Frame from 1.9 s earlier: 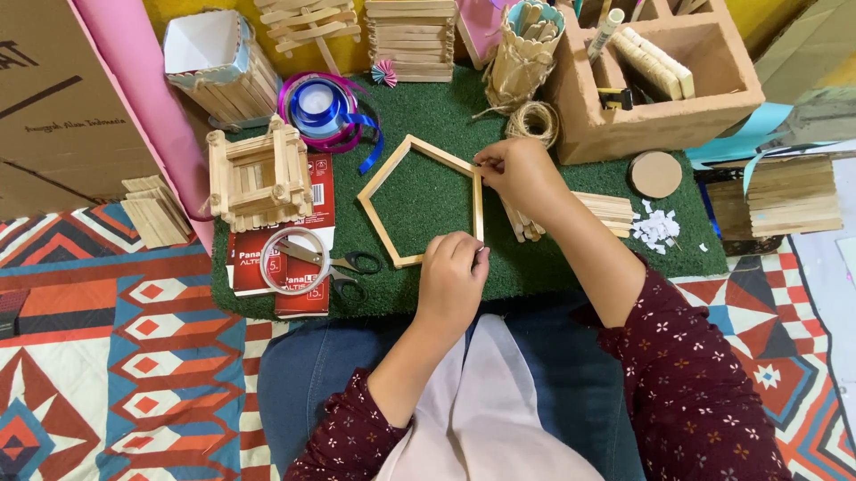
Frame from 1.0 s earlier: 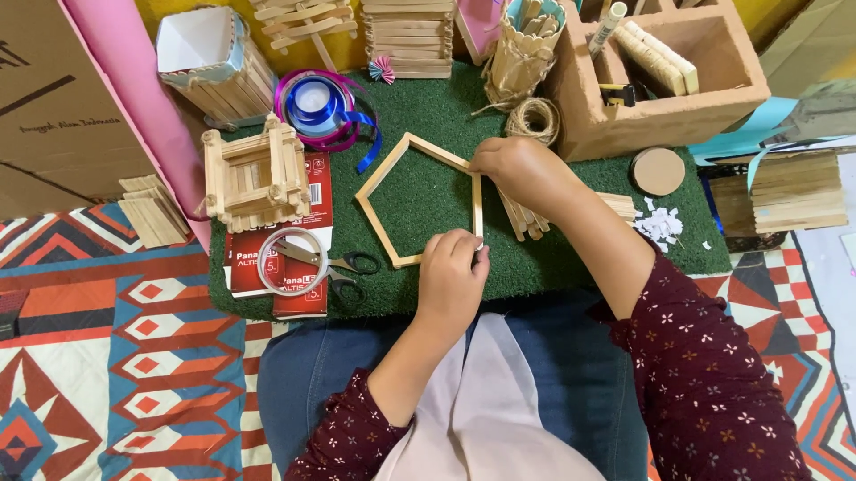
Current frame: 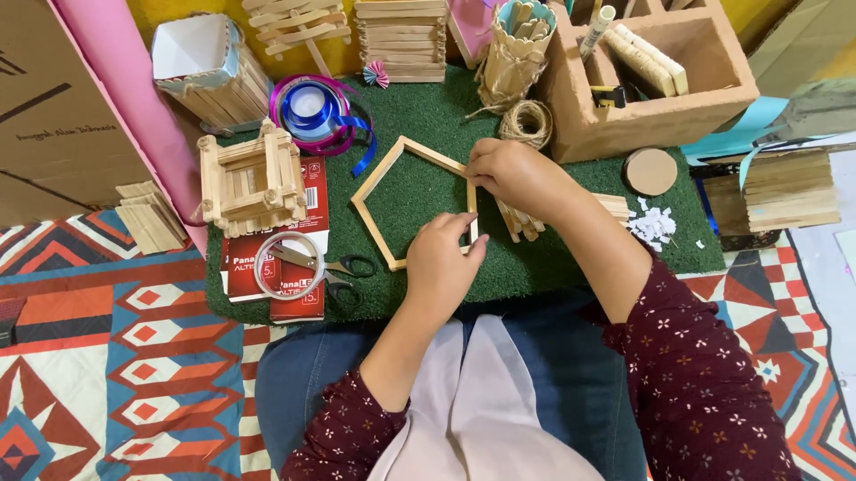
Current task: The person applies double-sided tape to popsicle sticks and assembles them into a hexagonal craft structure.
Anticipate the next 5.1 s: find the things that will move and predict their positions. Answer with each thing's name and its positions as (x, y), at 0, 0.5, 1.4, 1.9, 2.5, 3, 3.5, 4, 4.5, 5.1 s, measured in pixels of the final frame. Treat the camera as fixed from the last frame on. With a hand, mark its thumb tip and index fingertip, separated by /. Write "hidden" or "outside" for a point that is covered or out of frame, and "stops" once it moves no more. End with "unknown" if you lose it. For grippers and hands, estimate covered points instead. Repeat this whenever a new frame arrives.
wooden popsicle stick: (472, 208) (471, 208) (470, 206) (472, 208) (473, 209) (476, 219) (475, 220) (467, 227) stops
wooden popsicle stick: hidden hidden hidden hidden hidden hidden hidden (520, 196) (533, 192) (456, 288)
left hand: (484, 240)/(475, 219) (485, 228)/(465, 213) (475, 225)/(464, 227) (475, 224)/(462, 228) (477, 226)/(463, 227) (470, 238)/(464, 234) (470, 235)/(465, 228) (461, 230)/(460, 218) (464, 240)/(459, 219) (456, 273)/(465, 255)
right hand: (476, 183)/(471, 183) (478, 186)/(464, 180) (480, 189)/(474, 186) (472, 175)/(477, 179) (480, 179)/(471, 181) (488, 217)/(473, 207) (486, 266)/(468, 262) (529, 207)/(535, 206) (543, 207)/(545, 210) (478, 252)/(461, 248)

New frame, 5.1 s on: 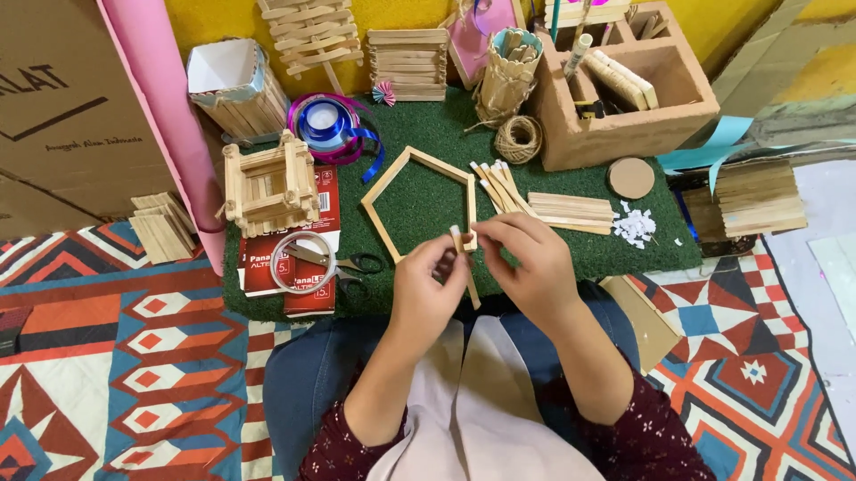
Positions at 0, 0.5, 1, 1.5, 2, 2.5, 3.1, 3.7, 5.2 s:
wooden popsicle stick: (465, 267) (465, 274) (469, 288) (463, 292) (456, 298) (456, 286) (466, 283) (470, 299) (428, 231)
left hand: (465, 257)/(472, 240) (464, 267)/(473, 268) (463, 276)/(474, 280) (462, 285)/(469, 292) (456, 283)/(468, 280) (456, 286)/(455, 299) (461, 288)/(475, 277) (471, 293)/(478, 277) (416, 224)/(412, 212)
right hand: (485, 232)/(471, 227) (470, 241)/(464, 238) (471, 248)/(465, 245) (465, 253)/(466, 246) (468, 253)/(463, 246) (461, 256)/(457, 243) (473, 251)/(472, 249) (476, 256)/(478, 259) (625, 217)/(620, 206)

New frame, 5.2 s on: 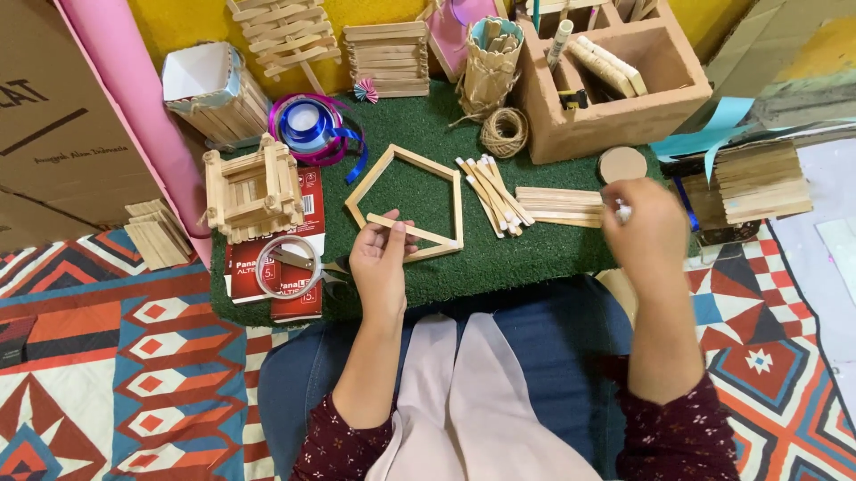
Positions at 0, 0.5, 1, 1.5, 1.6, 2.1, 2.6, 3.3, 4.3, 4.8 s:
wooden popsicle stick: (412, 231) (405, 237) (412, 255) (402, 256) (403, 257) (415, 284) (416, 281) (392, 265) (385, 224) (383, 216)
left hand: (399, 224)/(395, 212) (429, 244)/(425, 228) (436, 258)/(435, 248) (430, 256)/(429, 248) (431, 258)/(429, 250) (446, 265)/(445, 271) (448, 264)/(446, 276) (419, 255)/(415, 262) (395, 253)/(385, 237) (354, 245)/(356, 227)
right hand: (612, 209)/(606, 198) (455, 252)/(447, 243) (451, 259)/(446, 252) (456, 251)/(447, 246) (455, 257)/(446, 249) (453, 251)/(453, 251) (456, 254)/(453, 254) (599, 209)/(597, 207) (407, 218)/(399, 199) (376, 196)/(374, 185)

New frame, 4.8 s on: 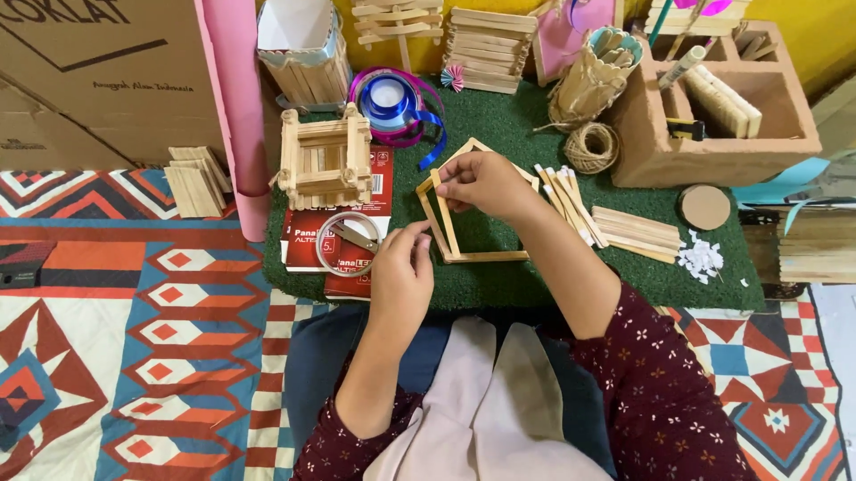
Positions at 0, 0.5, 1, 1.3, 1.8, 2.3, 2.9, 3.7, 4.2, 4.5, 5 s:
wooden popsicle stick: (445, 214) (430, 220) stops
left hand: (424, 242)/(427, 223) (457, 260)/(445, 245) (454, 254)/(446, 245) (451, 253)/(445, 243) (453, 251)/(447, 247) (459, 256)/(442, 246) (448, 256)/(441, 254) (446, 256)/(441, 249) (445, 256)/(442, 254) (445, 250)/(439, 255) (450, 257)/(444, 250)
right hand: (444, 192)/(442, 180) (432, 202)/(434, 192) (430, 202)/(432, 196) (429, 204)/(430, 196) (428, 204)/(428, 196) (429, 204)/(428, 196) (424, 213)/(427, 197) (433, 215)/(433, 198) (443, 248)/(439, 229) stops

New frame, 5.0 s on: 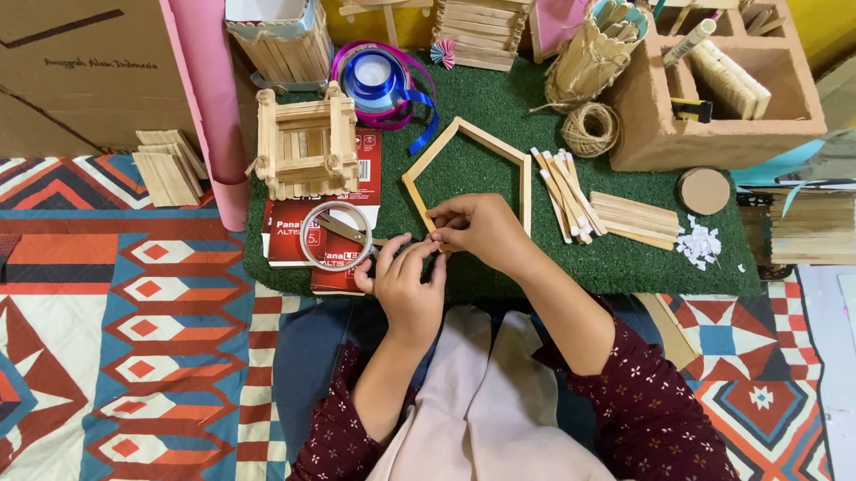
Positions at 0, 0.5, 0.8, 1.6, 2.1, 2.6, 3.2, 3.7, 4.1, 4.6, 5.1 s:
wooden popsicle stick: (423, 212) (424, 213) (424, 213) (440, 225) (440, 222) (433, 232) (459, 239) stops
wooden popsicle stick: hidden hidden hidden hidden hidden hidden (575, 212) (531, 261) (549, 299) (552, 319) (553, 318)
left hand: (445, 251)/(438, 244) (445, 244)/(439, 249) (455, 250)/(442, 243) (414, 182)/(403, 180) (412, 176)/(406, 181) (413, 179)/(399, 183) (490, 214)/(473, 184) (533, 248)/(539, 231) (551, 296)/(559, 293) (555, 324)/(553, 330) (551, 326)/(546, 333)
right hand: (437, 241)/(432, 218) (437, 239)/(431, 216) (441, 241)/(433, 214) (447, 250)/(444, 253) (449, 257)/(448, 254) (478, 259)/(479, 241) (582, 238)/(588, 240) (567, 277)/(564, 265) (570, 265)/(564, 260) (566, 290)/(571, 291) (564, 306)/(572, 308)

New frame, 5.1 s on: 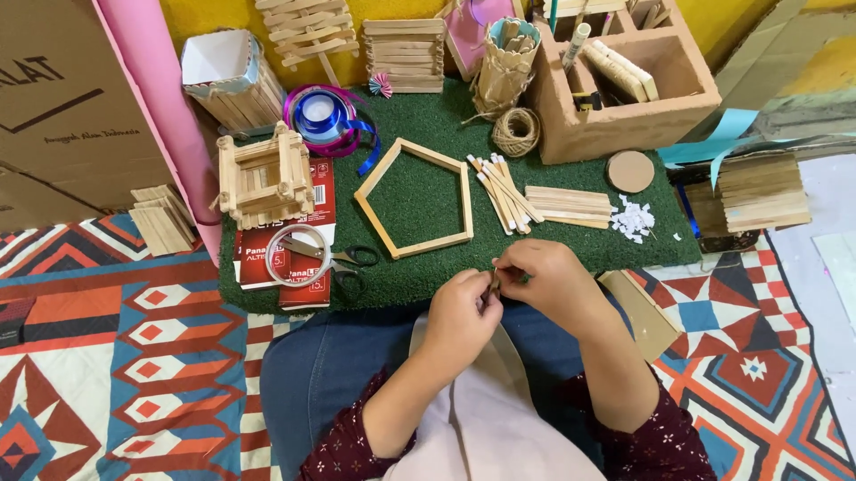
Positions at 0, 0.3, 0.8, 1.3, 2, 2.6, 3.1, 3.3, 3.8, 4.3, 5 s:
wooden popsicle stick: (492, 290) (490, 286) (491, 286) (490, 291) (482, 301) (497, 293) (480, 291) (463, 277) (457, 261) (450, 287) (454, 287)
left hand: (494, 298)/(489, 305) (491, 297)/(488, 304) (489, 294)/(491, 299) (489, 297)/(492, 297) (487, 291)/(494, 281) (493, 300)/(500, 294) (479, 278)/(485, 258) (456, 262)/(460, 246) (444, 252)/(444, 239) (483, 285)/(482, 283) (483, 281)/(482, 284)
right hand: (500, 278)/(505, 277) (497, 267)/(502, 271) (498, 272)/(502, 269) (496, 274)/(501, 275) (495, 261)/(489, 252) (502, 265)/(504, 272) (635, 199)/(633, 202) (632, 204)/(637, 208) (516, 281)/(513, 266) (496, 297)/(490, 288) (485, 285)/(490, 287)

